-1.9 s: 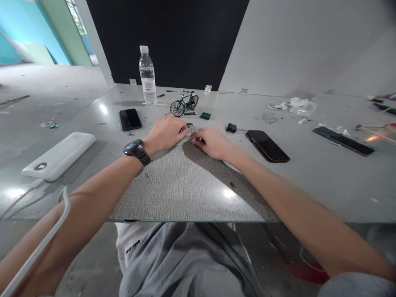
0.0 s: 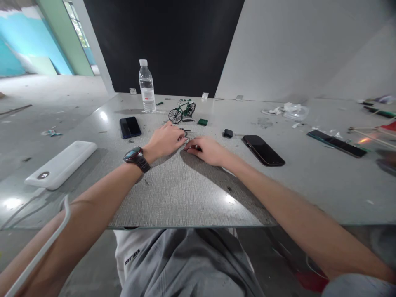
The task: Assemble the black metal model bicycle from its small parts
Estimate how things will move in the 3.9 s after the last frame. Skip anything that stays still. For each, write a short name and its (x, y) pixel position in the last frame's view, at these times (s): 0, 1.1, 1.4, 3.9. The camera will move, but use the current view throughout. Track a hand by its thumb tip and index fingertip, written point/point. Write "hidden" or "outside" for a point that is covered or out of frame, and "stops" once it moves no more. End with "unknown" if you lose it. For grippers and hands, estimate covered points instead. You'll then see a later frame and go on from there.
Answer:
black model bicycle: hidden (170, 141) (169, 137) (177, 132)
left hand: (186, 139)/(180, 144) (179, 134)/(171, 130) (179, 139)/(175, 115) (175, 137)/(179, 132)
right hand: (188, 150)/(183, 152) (194, 144)/(191, 142) (194, 145)/(192, 140) unknown

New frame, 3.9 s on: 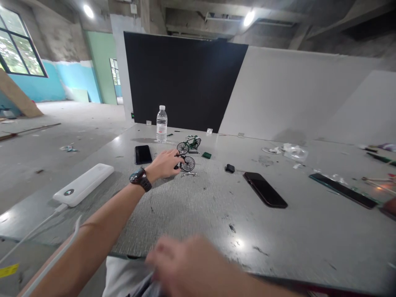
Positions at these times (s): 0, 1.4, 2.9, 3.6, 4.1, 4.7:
black model bicycle: (183, 163) (182, 164) (163, 164) stops
left hand: (181, 167)/(184, 163) (195, 167)/(193, 166) (195, 166)/(191, 171) stops

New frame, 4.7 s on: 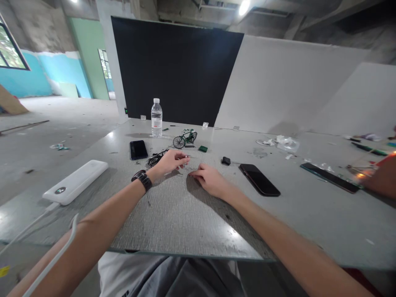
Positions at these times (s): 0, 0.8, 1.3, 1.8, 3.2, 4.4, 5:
small silver metal bicycle part: (184, 167) (191, 167) (192, 169) (192, 166) (187, 172) (190, 174) (193, 170)
left hand: (192, 158)/(188, 165) (195, 162)/(195, 165) (197, 162)/(195, 166) (196, 162)/(196, 165) (188, 167)/(190, 165) (192, 166)/(191, 163) (196, 163)/(196, 169)
right hand: (196, 176)/(189, 179) (200, 166)/(192, 165) (197, 168)/(191, 167) (202, 165)/(195, 164) (195, 174)/(186, 174) (198, 173)/(192, 176) (197, 169)/(192, 170)

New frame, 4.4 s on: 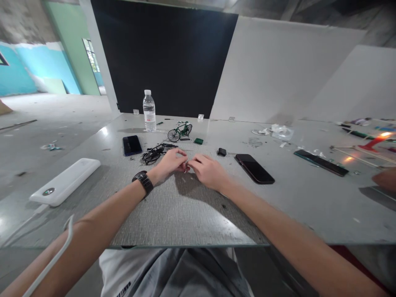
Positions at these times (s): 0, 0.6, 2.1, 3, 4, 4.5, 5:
small silver metal bicycle part: (186, 167) (189, 163) stops
left hand: (188, 158)/(187, 156) (192, 156)/(192, 161) (191, 157)/(186, 148) stops
right hand: (194, 166)/(188, 169) (193, 161)/(188, 163) (194, 159)/(190, 161) (195, 159)/(192, 161) (197, 161)/(192, 162) (197, 160)/(195, 162) (198, 160)/(196, 164)

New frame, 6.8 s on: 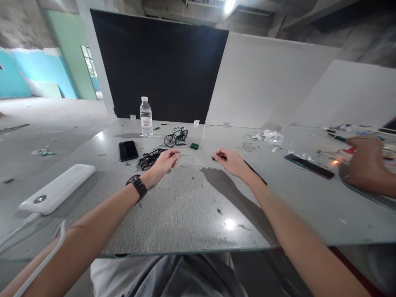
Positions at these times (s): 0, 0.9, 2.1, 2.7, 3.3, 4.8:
black model bicycle: (152, 158) (152, 158) (152, 158) (152, 158) (157, 156) (148, 136)
small silver metal bicycle part: (181, 154) (151, 137) (135, 136) hidden hidden hidden
left hand: (180, 156)/(181, 154) (146, 142)/(150, 140) (132, 131)/(134, 137) (144, 138)/(138, 144) (160, 159)/(150, 151) (149, 136)/(140, 133)
right hand: (212, 154)/(214, 158) (193, 170)/(193, 173) (233, 142)/(230, 148) (228, 150)/(227, 151) (218, 156)/(216, 157) (239, 165)/(247, 164)

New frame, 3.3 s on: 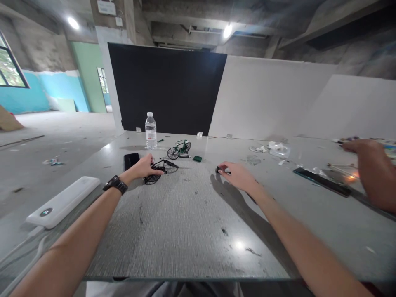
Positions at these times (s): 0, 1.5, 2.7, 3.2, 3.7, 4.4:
black model bicycle: (160, 169) (151, 150) (165, 164) (171, 167) (193, 171) (185, 169)
left hand: (163, 172)/(153, 163) (152, 149)/(144, 146) (166, 165)/(158, 161) (168, 160)/(154, 158) (181, 162)/(165, 161) (174, 160)/(159, 159)
right hand: (220, 170)/(219, 170) (243, 179)/(251, 178) (225, 173)/(220, 176) (205, 174)/(203, 177) (191, 183)/(192, 188) (196, 177)/(193, 178)

